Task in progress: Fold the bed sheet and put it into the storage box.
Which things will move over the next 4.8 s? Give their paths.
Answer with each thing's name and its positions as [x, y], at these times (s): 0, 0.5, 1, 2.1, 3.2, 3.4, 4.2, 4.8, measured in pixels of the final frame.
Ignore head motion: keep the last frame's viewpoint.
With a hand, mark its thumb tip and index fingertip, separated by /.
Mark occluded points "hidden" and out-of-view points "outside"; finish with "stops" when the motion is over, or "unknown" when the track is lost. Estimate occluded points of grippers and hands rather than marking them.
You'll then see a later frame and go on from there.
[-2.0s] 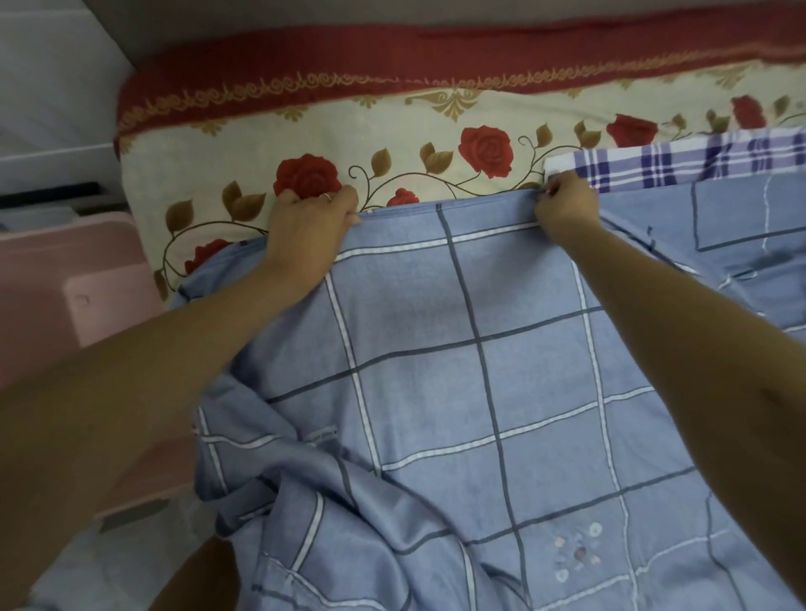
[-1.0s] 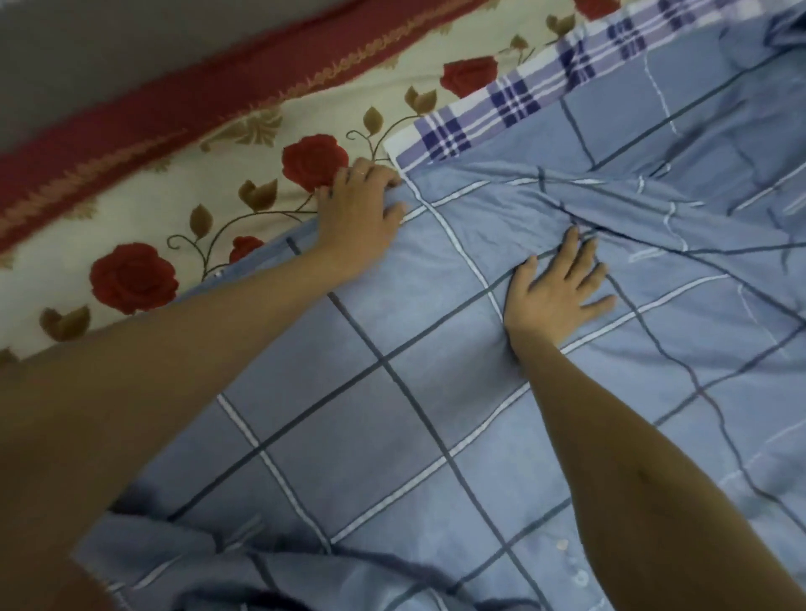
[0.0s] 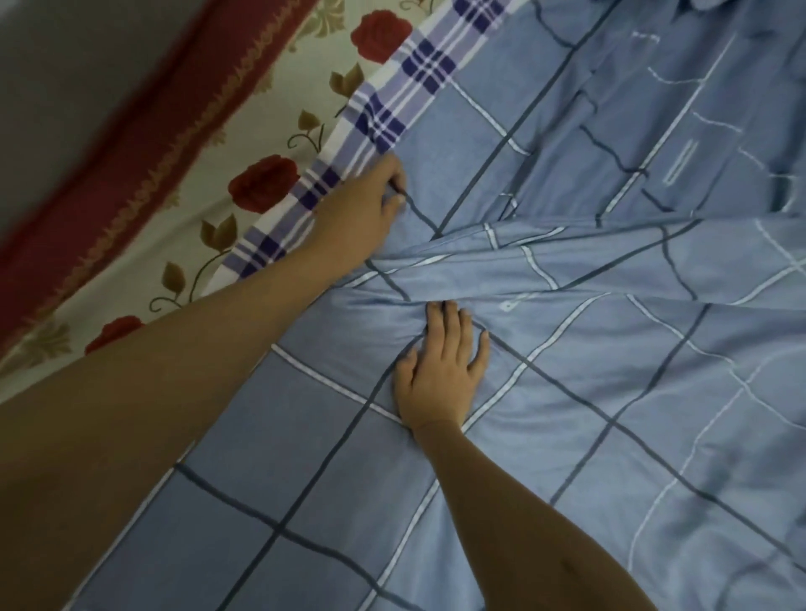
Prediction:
blue checked bed sheet: [516, 340] [527, 311] [535, 304] [508, 243] [506, 284] [492, 292] [516, 290] [476, 274]
left hand: [394, 187]/[392, 187] [339, 162]/[351, 154] [336, 152]/[322, 147] [334, 158]/[322, 150] [326, 158]/[329, 161] [346, 218]/[338, 225] [348, 255]/[335, 228] [285, 239]/[280, 245]
right hand: [415, 348]/[440, 300] [417, 344]/[437, 299] [414, 347]/[428, 302] [476, 0]/outside [497, 237]/[519, 218] [483, 235]/[520, 204] [552, 134]/[530, 122] [438, 21]/[431, 36]

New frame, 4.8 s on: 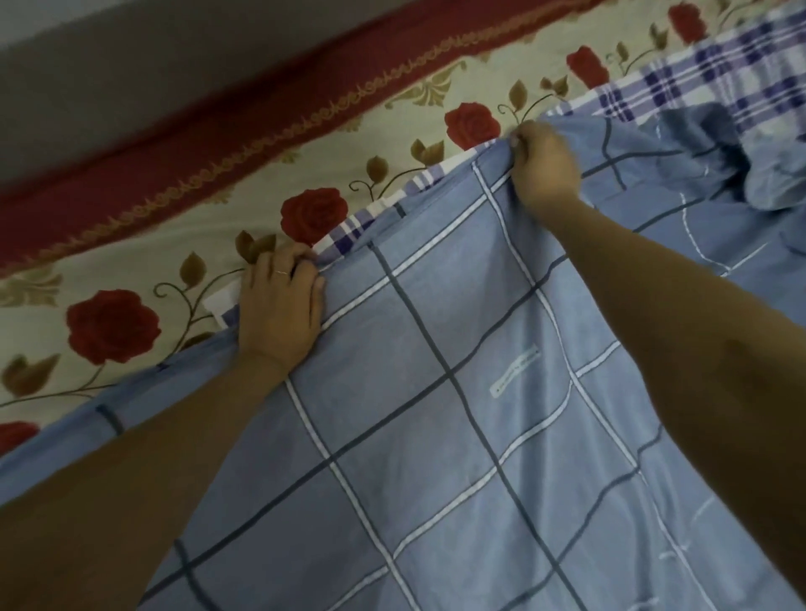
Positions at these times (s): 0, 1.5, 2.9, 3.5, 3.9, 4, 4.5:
blue checked bed sheet: [479, 372] [486, 384] [670, 322] [669, 326] [658, 333] [658, 342] [740, 473]
left hand: [312, 272]/[305, 273] [314, 279]/[325, 248] [616, 320]/[557, 198] [610, 319]/[529, 208] [600, 322]/[532, 206] [590, 318]/[532, 211] [735, 484]/[792, 425]
right hand: [526, 135]/[514, 143] [530, 324]/[563, 284] [691, 330]/[709, 304] [684, 327]/[703, 303] [683, 327]/[705, 303] [684, 326]/[706, 305] outside

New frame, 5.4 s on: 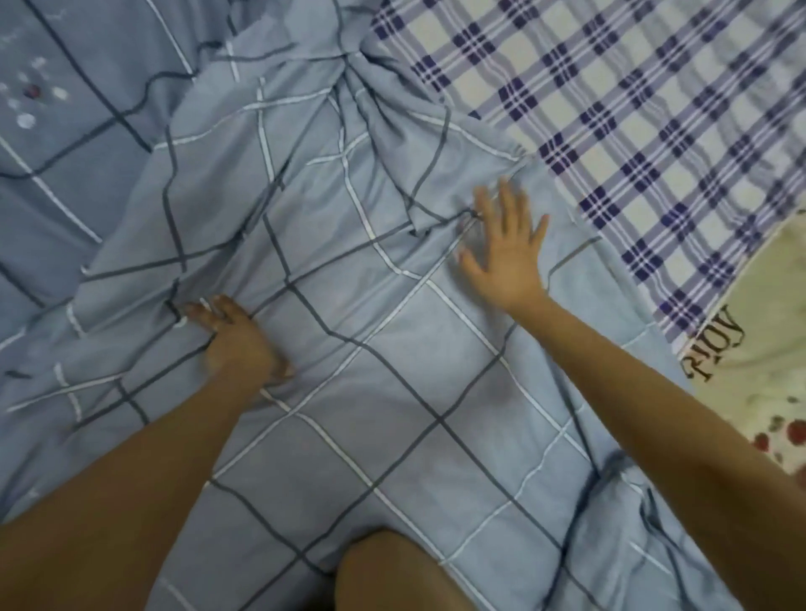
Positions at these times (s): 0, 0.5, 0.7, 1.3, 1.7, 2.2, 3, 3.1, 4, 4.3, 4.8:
blue checked bed sheet: [315, 315] [250, 318] [193, 322] [223, 378] [227, 395] [211, 410] [163, 386] [157, 384] [78, 337] outside outside
left hand: [298, 367]/[208, 294] [194, 317]/[136, 296] [105, 313]/[71, 310] [260, 443]/[236, 405] [179, 419]/[162, 413] [191, 441]/[188, 431] outside outside outside outside outside
right hand: [457, 242]/[476, 191] [335, 272]/[365, 226] [213, 356]/[216, 297] [268, 335]/[247, 307] [307, 350]/[319, 323] [265, 344]/[283, 336] [131, 241]/[153, 219] [136, 234]/[153, 217] [4, 265]/outside outside outside

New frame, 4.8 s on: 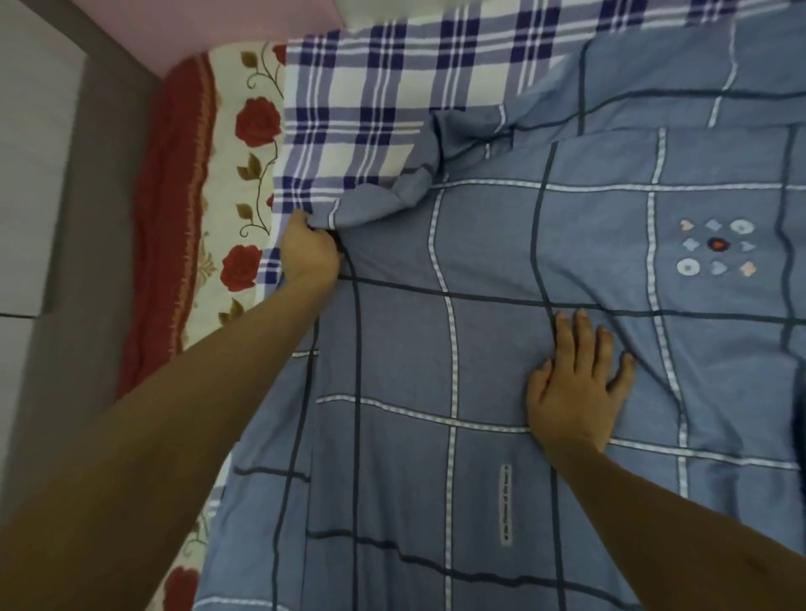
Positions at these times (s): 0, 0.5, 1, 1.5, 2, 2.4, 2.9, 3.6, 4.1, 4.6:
blue checked bed sheet: [504, 384] [507, 368] [522, 380] [510, 370] [507, 359] [510, 372] [469, 450] outside outside outside
left hand: [305, 227]/[319, 229] [437, 181]/[392, 106] [413, 290]/[443, 267] [385, 154]/[389, 149] [409, 210]/[401, 161] [467, 378]/[481, 329] [257, 404]/[245, 399] outside/[411, 532] outside [305, 498]/[298, 459]
right hand: [551, 360]/[570, 317] [553, 355]/[572, 312] [551, 358]/[571, 314] [552, 362]/[573, 316] [551, 358]/[571, 313] [549, 356]/[571, 312] [543, 364]/[566, 320] [523, 501]/[535, 435] outside [695, 518]/[686, 500]

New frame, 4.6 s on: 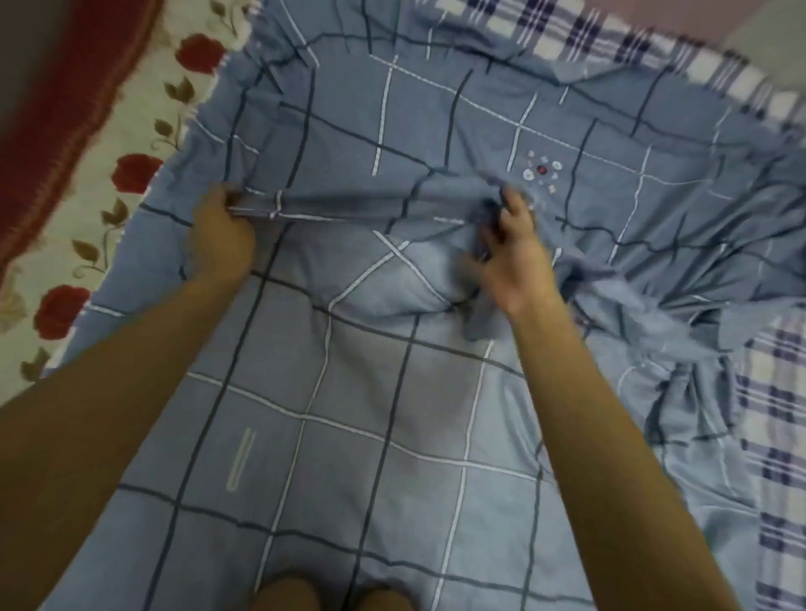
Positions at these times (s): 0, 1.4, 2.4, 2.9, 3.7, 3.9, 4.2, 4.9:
blue checked bed sheet: [428, 353] [369, 307] [333, 159] [345, 183] [392, 333] [430, 357] [472, 392] [487, 443]
left hand: [236, 213]/[233, 193] [198, 206]/[172, 175] [172, 180]/[167, 201] [177, 181]/[175, 195] [375, 328]/[325, 281] [470, 385]/[402, 323] [493, 374]/[414, 323] [514, 380]/[424, 324]
right hand: [489, 230]/[488, 209] [421, 117]/[413, 14] outside [280, 197]/[253, 166] [386, 379]/[424, 332] [460, 396]/[515, 367] [478, 398]/[523, 369] [493, 447]/[518, 406]

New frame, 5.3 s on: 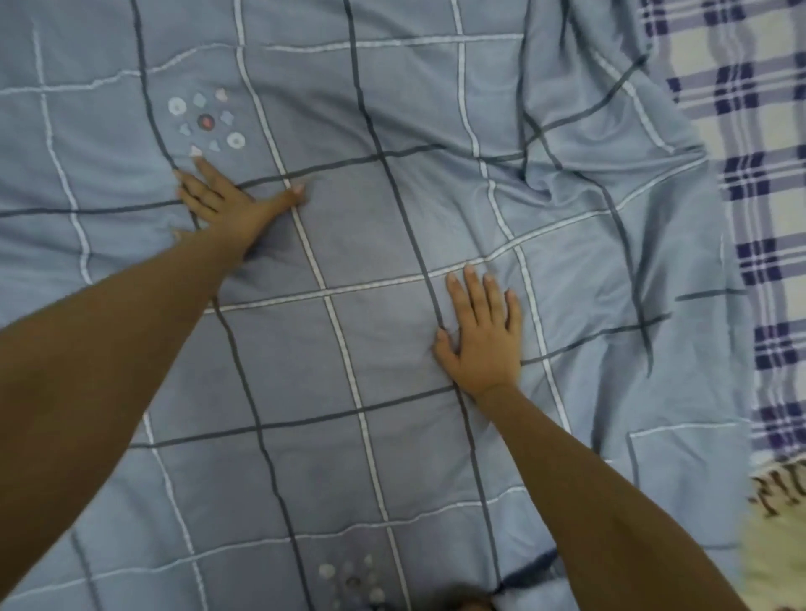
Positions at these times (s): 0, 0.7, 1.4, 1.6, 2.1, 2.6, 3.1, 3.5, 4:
blue checked bed sheet: [353, 290] [374, 369] [479, 564] outside outside outside hidden hidden hidden
left hand: [309, 183]/[198, 157] [492, 529]/[379, 454] [478, 523]/[398, 462] [476, 559]/[437, 530] outside outside unknown
right hand: [440, 325]/[456, 274] [436, 327]/[456, 277] outside/[555, 587] outside outside outside unknown

